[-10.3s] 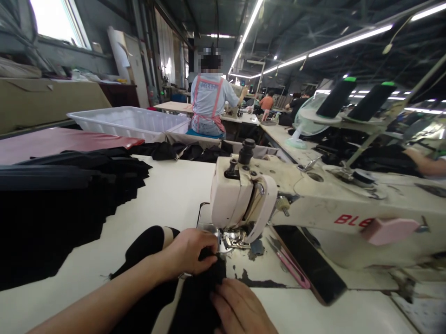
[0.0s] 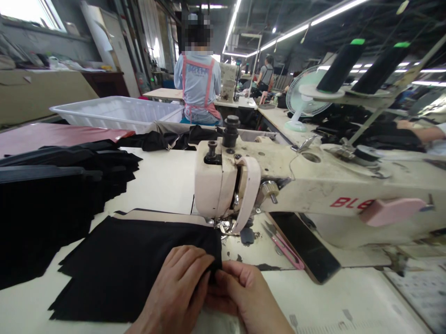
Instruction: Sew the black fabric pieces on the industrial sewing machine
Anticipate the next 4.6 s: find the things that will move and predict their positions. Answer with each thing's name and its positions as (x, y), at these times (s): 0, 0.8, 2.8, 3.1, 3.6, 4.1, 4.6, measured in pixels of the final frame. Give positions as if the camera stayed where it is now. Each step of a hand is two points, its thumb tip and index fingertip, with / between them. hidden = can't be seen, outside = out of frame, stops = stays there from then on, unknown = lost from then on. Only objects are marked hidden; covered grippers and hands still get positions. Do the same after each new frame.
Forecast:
black fabric piece with beige band: (139, 264) (141, 266) (148, 284) (151, 280) (148, 282) (150, 278) (151, 277)
left hand: (206, 272)/(218, 263) (209, 291)/(221, 280) (198, 290)/(198, 253) (193, 296)/(203, 263) (195, 299)/(211, 256) (189, 284)/(220, 253) (185, 297)/(227, 249)
right hand: (210, 271)/(205, 274) (218, 291)/(209, 281) outside/(187, 301) (216, 284)/(208, 276) (217, 257)/(216, 263) (216, 253)/(214, 263) (217, 252)/(214, 259)

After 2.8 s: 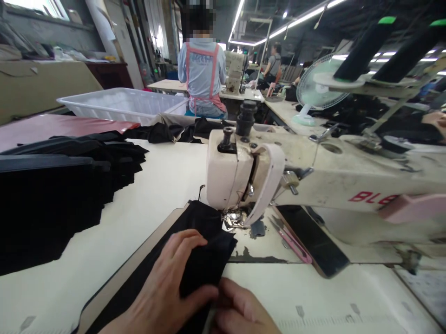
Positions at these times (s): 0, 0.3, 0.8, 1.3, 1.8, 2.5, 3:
black fabric piece with beige band: (159, 269) (162, 266) (159, 268) (161, 264) (161, 264) (169, 280) (178, 278)
left hand: (206, 277)/(206, 242) (201, 283)/(211, 253) (203, 286)/(218, 246) (199, 272)/(228, 244) (194, 283)/(236, 240) (219, 231)/(231, 238) (223, 232)/(223, 233)
right hand: (211, 321)/(196, 287) (225, 272)/(216, 264) (225, 247)/(224, 253) (225, 243)/(222, 253) (226, 242)/(222, 249) (226, 234)/(226, 246) (223, 238)/(227, 234)

